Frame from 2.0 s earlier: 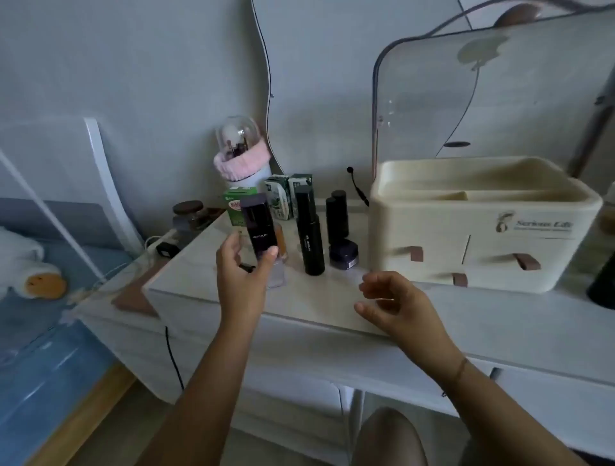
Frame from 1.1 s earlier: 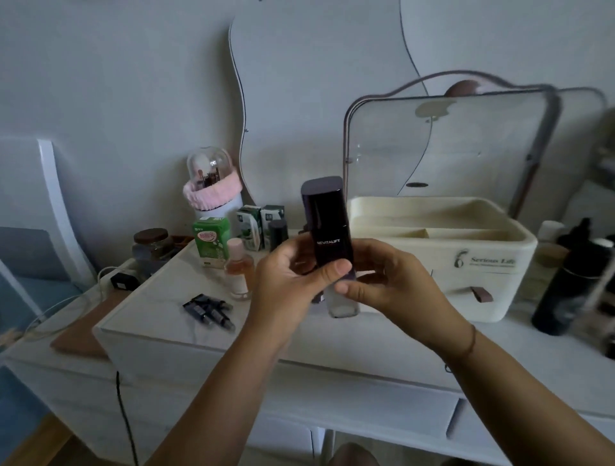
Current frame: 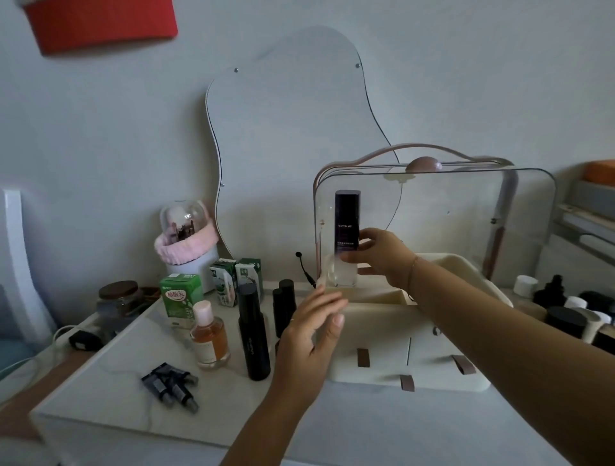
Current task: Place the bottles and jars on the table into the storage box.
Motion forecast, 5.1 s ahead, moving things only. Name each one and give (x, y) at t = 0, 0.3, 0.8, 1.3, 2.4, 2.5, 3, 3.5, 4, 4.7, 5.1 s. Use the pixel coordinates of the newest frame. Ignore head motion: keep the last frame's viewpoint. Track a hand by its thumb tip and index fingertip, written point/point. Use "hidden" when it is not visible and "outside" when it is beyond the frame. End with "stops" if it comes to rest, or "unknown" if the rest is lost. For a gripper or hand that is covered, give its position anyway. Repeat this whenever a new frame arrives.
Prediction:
slim black spray bottle: (254, 331) (254, 331) (254, 331) (255, 330) (376, 235) (371, 239) (363, 234) stops
black bottle with round emblem: (564, 324) (564, 324) (564, 324) (564, 324) (564, 324) (564, 324) (564, 324) (564, 324) (564, 324) (595, 360) (440, 273)
left hand: (340, 312)/(348, 295) (339, 313)/(347, 296) (268, 339)/(240, 316) (268, 332)/(251, 316) (349, 303)/(354, 296) (348, 303)/(354, 295) (348, 302)/(354, 294) (359, 311)/(361, 293) (389, 327)/(376, 297) (425, 338)/(400, 302) (454, 318)/(434, 285)
right hand: (342, 259)/(348, 244) (340, 258)/(348, 243) (365, 268)/(373, 250) (370, 273)/(373, 254) (370, 263)/(375, 247) (366, 266)/(371, 252) (359, 263)/(367, 255) (506, 331)/(524, 311) (545, 318)/(583, 292) (555, 326)/(569, 317) (425, 279)/(423, 263)

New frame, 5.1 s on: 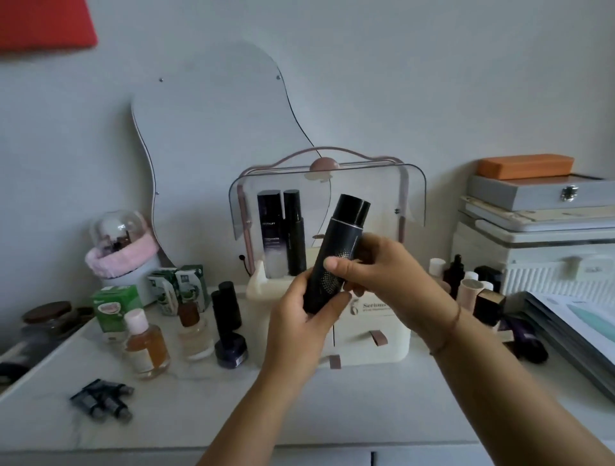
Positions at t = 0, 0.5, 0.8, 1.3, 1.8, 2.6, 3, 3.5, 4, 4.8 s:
black bottle with round emblem: (335, 255) (329, 228) (317, 238) stops
foundation bottle with black and gold cap: (486, 315) (486, 315) (486, 315) (486, 315) (486, 315) (435, 258) (333, 237) stops
left hand: (351, 293)/(337, 268) (299, 293)/(302, 282) (297, 293)/(302, 282) (297, 294)/(300, 280) (333, 304)/(329, 279) (341, 308)/(335, 281) (341, 313)/(336, 279) (341, 312)/(336, 280) (342, 310)/(336, 281) (338, 298)/(334, 283)
right hand: (324, 261)/(327, 249) (319, 238)/(327, 225) (311, 250)/(322, 239) (329, 251)/(338, 235) (475, 338)/(517, 315) (419, 281)/(425, 256) (331, 250)/(337, 240) (338, 245)/(347, 240) (463, 296)/(492, 278) (442, 299)/(464, 283)

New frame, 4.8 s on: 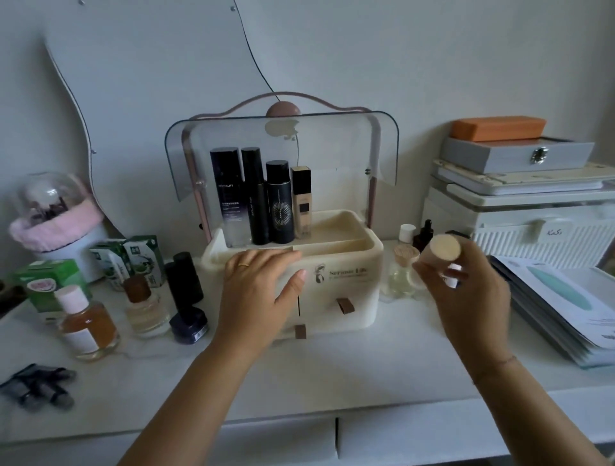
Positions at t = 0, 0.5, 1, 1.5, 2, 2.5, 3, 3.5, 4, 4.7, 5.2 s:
beige cylindrical bottle: (432, 263) (323, 196) (320, 207) (318, 199) stops
amber bottle with pink cap: (86, 324) (86, 324) (86, 324) (86, 324) (86, 324) (86, 324) (88, 322) (81, 309) (245, 228) (248, 219) (249, 218)
left hand: (302, 266)/(299, 251) (287, 258)/(281, 254) (284, 260)/(279, 262) (285, 261)/(276, 263) (282, 260)/(276, 257) (165, 314)/(134, 297) (96, 303)/(86, 301) (76, 293)/(71, 276) (249, 213)/(240, 185) (230, 269)/(228, 250) (230, 268)/(228, 248)
right hand: (411, 264)/(435, 247) (310, 187)/(329, 173) (323, 210)/(325, 207) (332, 216)/(340, 195) (406, 307)/(416, 297) (375, 335)/(377, 325) (373, 338)/(374, 327) (329, 346)/(330, 326) (229, 259)/(239, 215) (233, 233)/(250, 225) (232, 234)/(266, 216)

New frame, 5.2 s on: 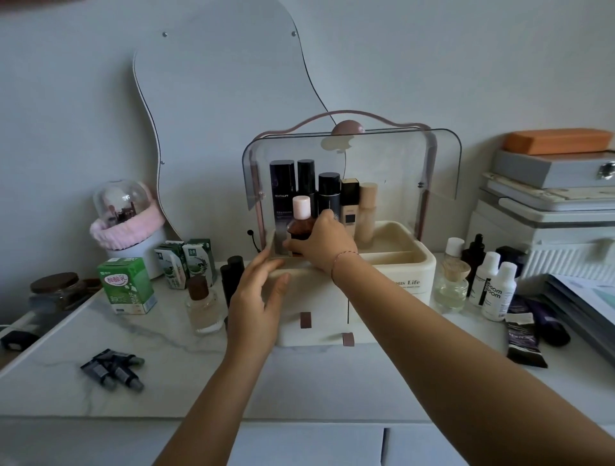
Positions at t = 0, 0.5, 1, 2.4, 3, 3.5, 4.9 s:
ribbed glass bottle with brown cap: (204, 306) (204, 306) (204, 304) (335, 225) stops
square foundation bottle with black cap: (510, 259) (510, 259) (510, 259) (510, 259) (510, 259) (510, 259) (568, 229)
left hand: (286, 273)/(284, 254) (201, 295)/(187, 282) (217, 308)/(203, 289) (303, 268)/(308, 258) (304, 269)/(309, 259) (392, 269)/(387, 259) (423, 268)/(403, 246)
right hand: (286, 241)/(316, 225) (318, 340)/(324, 327) (321, 383)/(319, 382) (323, 224)/(342, 217) (341, 238)/(357, 218) (536, 264)/(533, 240) (569, 218)/(575, 187)

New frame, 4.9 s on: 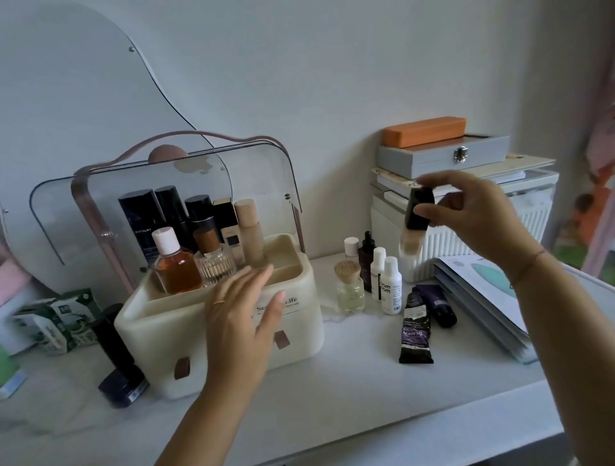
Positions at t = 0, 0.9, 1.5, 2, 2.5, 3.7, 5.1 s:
square foundation bottle with black cap: (416, 221) (265, 250) (267, 223) (270, 237) (268, 233) (262, 226) (248, 232)
left hand: (285, 288)/(272, 265) (282, 255)/(276, 249) (275, 229)/(268, 230) (273, 231)/(270, 247) (264, 244)/(270, 242) (263, 213)/(270, 227) (234, 319)/(226, 286)
right hand: (417, 210)/(417, 180) (256, 241)/(282, 224) (285, 224)/(273, 222) (289, 246)/(271, 246) (289, 262)/(262, 254) (252, 258)/(256, 256) (372, 284)/(387, 287)

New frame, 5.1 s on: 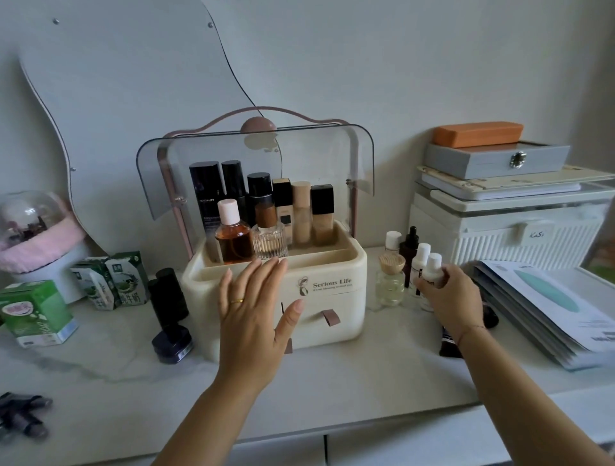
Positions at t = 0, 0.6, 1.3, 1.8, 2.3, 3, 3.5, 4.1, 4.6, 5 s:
round glass bottle with wooden cap: (390, 279) (392, 275) (347, 251) (300, 228) stops
small white bottle with black lettering: (431, 280) (428, 278) (428, 278) (428, 278) (428, 278) (432, 283) (328, 216) (320, 219) stops
right hand: (416, 278)/(430, 282) (371, 283)/(397, 267) (317, 279)/(344, 231) (289, 241)/(303, 229) (304, 241)/(319, 213) (426, 273)/(432, 275) (320, 216)/(334, 209) (327, 220)/(334, 223) (414, 259)/(433, 250) (413, 259)/(422, 263)

